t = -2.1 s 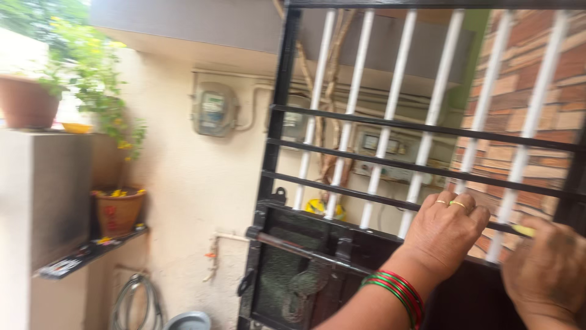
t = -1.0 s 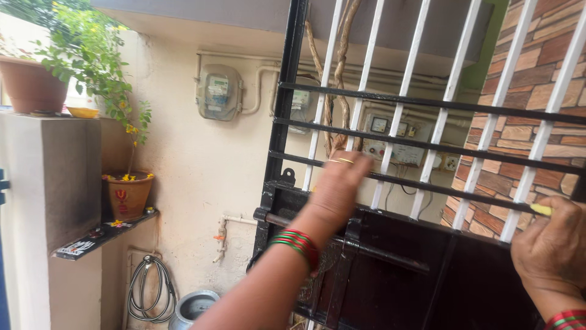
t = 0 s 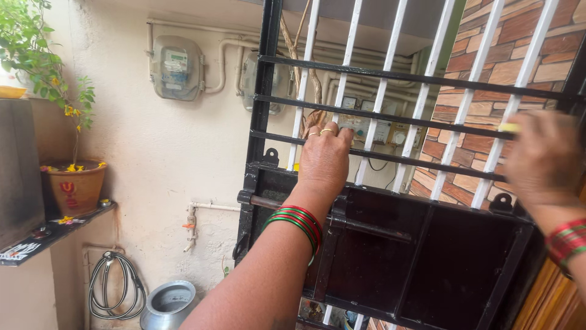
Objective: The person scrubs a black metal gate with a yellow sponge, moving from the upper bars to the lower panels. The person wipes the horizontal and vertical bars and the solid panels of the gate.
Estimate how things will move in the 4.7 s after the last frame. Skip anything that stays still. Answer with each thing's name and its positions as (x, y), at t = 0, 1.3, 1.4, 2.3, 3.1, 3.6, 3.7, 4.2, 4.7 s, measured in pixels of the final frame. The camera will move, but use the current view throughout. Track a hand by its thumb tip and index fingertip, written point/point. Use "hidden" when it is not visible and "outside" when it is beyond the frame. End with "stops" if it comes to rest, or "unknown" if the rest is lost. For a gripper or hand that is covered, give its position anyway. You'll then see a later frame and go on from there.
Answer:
yellow sponge: (509, 128) (532, 131) (533, 131) (531, 128) (529, 123) (528, 128) (524, 130) (524, 120) (381, 76)
left hand: (339, 149)/(347, 134) (455, 114)/(477, 90) (509, 109)/(531, 92) (442, 126)/(470, 111) (290, 93)/(303, 80) (444, 124)/(470, 106) (406, 117)/(430, 101) (314, 107)/(321, 97) (314, 111)/(320, 100)

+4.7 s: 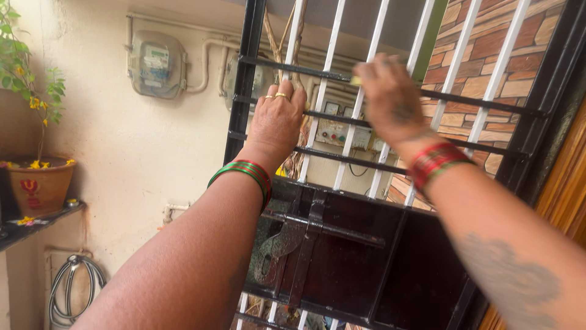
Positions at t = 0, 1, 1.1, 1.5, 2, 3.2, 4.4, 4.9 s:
yellow sponge: (357, 80) (466, 69) (451, 89) (482, 57) (480, 55) (464, 71) (406, 85) (366, 81)
yellow sponge: hidden (306, 89) (361, 69) hidden hidden hidden hidden hidden
left hand: (292, 111)/(298, 101) (303, 97)/(308, 80) (348, 82)/(357, 65) (441, 94)/(445, 91) (428, 84)/(440, 75) (430, 86)/(436, 85) (372, 67)/(378, 67) (347, 53)/(353, 52)
right hand: (374, 81)/(364, 73) (471, 74)/(458, 68) (464, 87)/(450, 87) (491, 62)/(475, 63) (491, 62)/(473, 58) (478, 75)/(455, 74) (411, 88)/(411, 93) (376, 80)/(374, 88)

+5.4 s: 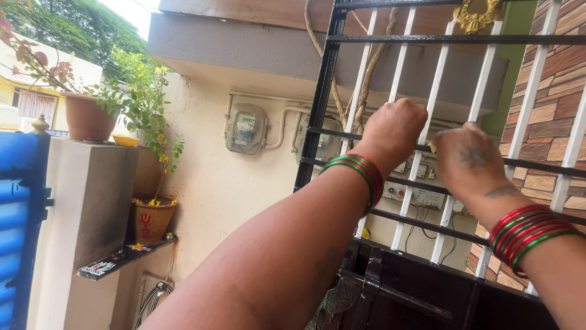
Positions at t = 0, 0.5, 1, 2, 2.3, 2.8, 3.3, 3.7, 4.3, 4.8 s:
yellow sponge: (432, 146) (433, 144) (433, 142) (409, 121) (394, 137) (396, 135) (368, 139) (365, 138) (361, 136) hidden
left hand: (404, 132)/(412, 129) (414, 125)/(421, 124) (412, 130)/(419, 128) (383, 127)/(390, 125) (380, 126)/(384, 125) (367, 125)/(373, 123) (341, 118)/(348, 115) (344, 124)/(350, 121) (343, 130)/(348, 126) (338, 133)/(345, 129)
right hand: (449, 147)/(439, 147) (448, 142)/(443, 146) (445, 141)/(442, 146) (418, 125)/(406, 121) (411, 141)/(407, 138) (404, 137)/(402, 137) (378, 141)/(377, 145) (372, 126)/(366, 129) (374, 136)/(368, 139) (367, 132)/(363, 137)

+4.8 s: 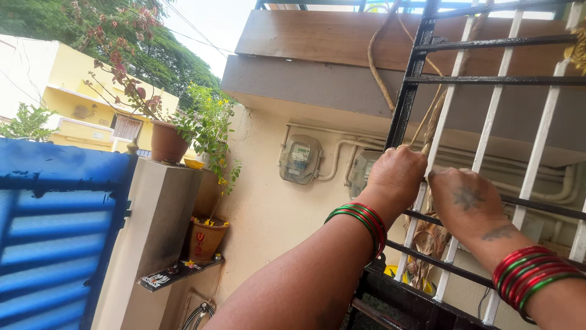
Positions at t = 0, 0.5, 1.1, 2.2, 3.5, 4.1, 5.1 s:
yellow sponge: hidden hidden hidden (480, 191) (525, 213) (531, 205) (523, 210)
yellow sponge: hidden hidden hidden hidden (482, 154) (510, 162) hidden
left hand: (407, 177)/(414, 174) (416, 178)/(420, 175) (452, 181)/(456, 177) (442, 192)/(449, 190) (456, 164)/(467, 155) (489, 176)/(494, 170) (484, 205)/(490, 201)
right hand: (442, 180)/(436, 185) (452, 183)/(447, 185) (493, 200)/(487, 201) (496, 185)/(482, 180) (543, 219)/(534, 203) (543, 214)/(537, 198) (545, 209)/(530, 198)

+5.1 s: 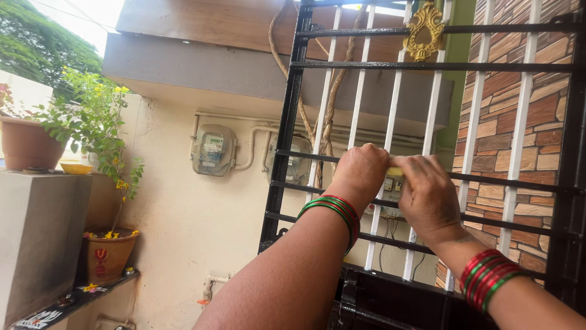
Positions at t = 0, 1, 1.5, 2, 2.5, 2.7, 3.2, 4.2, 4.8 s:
yellow sponge: (395, 171) (440, 172) (458, 171) (480, 176) (486, 176) (513, 166) (502, 165) (542, 186) hidden
left hand: (370, 172)/(375, 167) (369, 169)/(372, 171) (368, 170)/(371, 172) (389, 162)/(399, 150) (462, 178)/(465, 167) (462, 175)/(464, 166) (467, 172)/(468, 162) (509, 186)/(516, 183) (509, 186)/(514, 185)
right hand: (409, 168)/(398, 160) (453, 174)/(440, 171) (469, 172)/(458, 173) (489, 176)/(478, 174) (489, 177)/(480, 167) (519, 161)/(507, 152) (514, 165)/(498, 158) (547, 186)/(539, 181) (541, 178)/(539, 175)

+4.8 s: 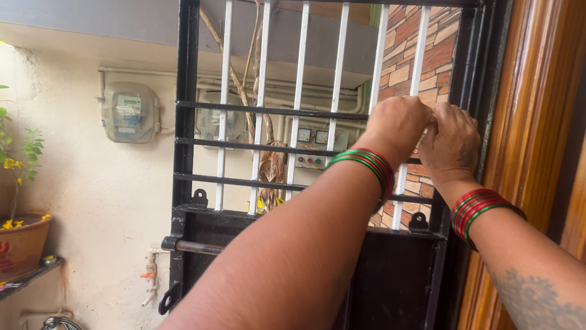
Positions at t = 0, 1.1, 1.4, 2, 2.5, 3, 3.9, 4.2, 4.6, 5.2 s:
yellow sponge: hidden (439, 125) (455, 100) (436, 161) (442, 167) (435, 166) (428, 184) (424, 201) (424, 202) (382, 187)
left hand: (410, 126)/(414, 124) (406, 133)/(414, 128) (403, 134)/(409, 130) (402, 132)/(407, 125) (422, 166)/(429, 158) (382, 181)/(389, 179) (382, 195)/(387, 195) (398, 203)/(402, 199) (361, 186)/(368, 186) (355, 193)/(362, 190)
right hand: (435, 115)/(433, 112) (455, 120)/(443, 117) (467, 100)/(455, 99) (452, 162)/(438, 153) (448, 166)/(439, 155) (446, 165)/(436, 163) (434, 190)/(422, 185) (435, 205)/(426, 197) (436, 205)/(426, 196) (396, 190)/(385, 183)

